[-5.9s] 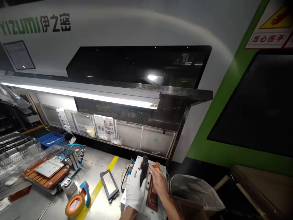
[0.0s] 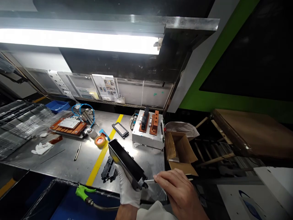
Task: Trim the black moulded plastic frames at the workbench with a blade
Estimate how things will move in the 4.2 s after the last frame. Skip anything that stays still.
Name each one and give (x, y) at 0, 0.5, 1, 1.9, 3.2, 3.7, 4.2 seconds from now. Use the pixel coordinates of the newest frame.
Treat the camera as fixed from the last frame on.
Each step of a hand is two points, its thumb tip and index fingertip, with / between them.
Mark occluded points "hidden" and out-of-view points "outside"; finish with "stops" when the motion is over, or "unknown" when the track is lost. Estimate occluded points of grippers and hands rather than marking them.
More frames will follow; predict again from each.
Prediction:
glossy black plastic housing: hidden hidden (127, 164) hidden (140, 173) (142, 177) (142, 176)
slim silver utility knife: (165, 180) (166, 175) (170, 164) (166, 168) (162, 164) (165, 158) (165, 155)
right hand: (167, 182)/(153, 177) (164, 176)/(151, 172) (168, 169)/(158, 164) (164, 172)/(151, 166) (159, 166)/(148, 164) (162, 160)/(151, 157) (162, 158)/(150, 155)

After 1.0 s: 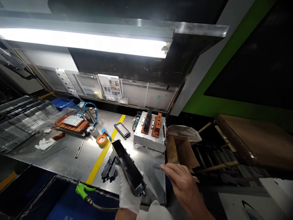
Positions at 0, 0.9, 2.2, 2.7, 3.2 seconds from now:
glossy black plastic housing: (128, 167) hidden (141, 177) (143, 181) (144, 180)
slim silver utility knife: (173, 169) (169, 173) (165, 169) (168, 163) (168, 160)
right hand: (170, 175)/(160, 168) (166, 177)/(154, 171) (162, 171)/(150, 168) (165, 165)/(153, 161) (164, 163)/(153, 159)

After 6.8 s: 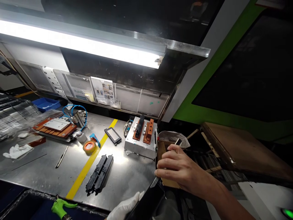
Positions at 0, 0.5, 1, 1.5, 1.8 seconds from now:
slim silver utility knife: (166, 164) (156, 159) (160, 178) (152, 204) (150, 206)
right hand: (165, 171)/(155, 176) (153, 147)/(151, 149) (159, 180)/(155, 174) (156, 211)/(150, 198) (154, 214)/(146, 202)

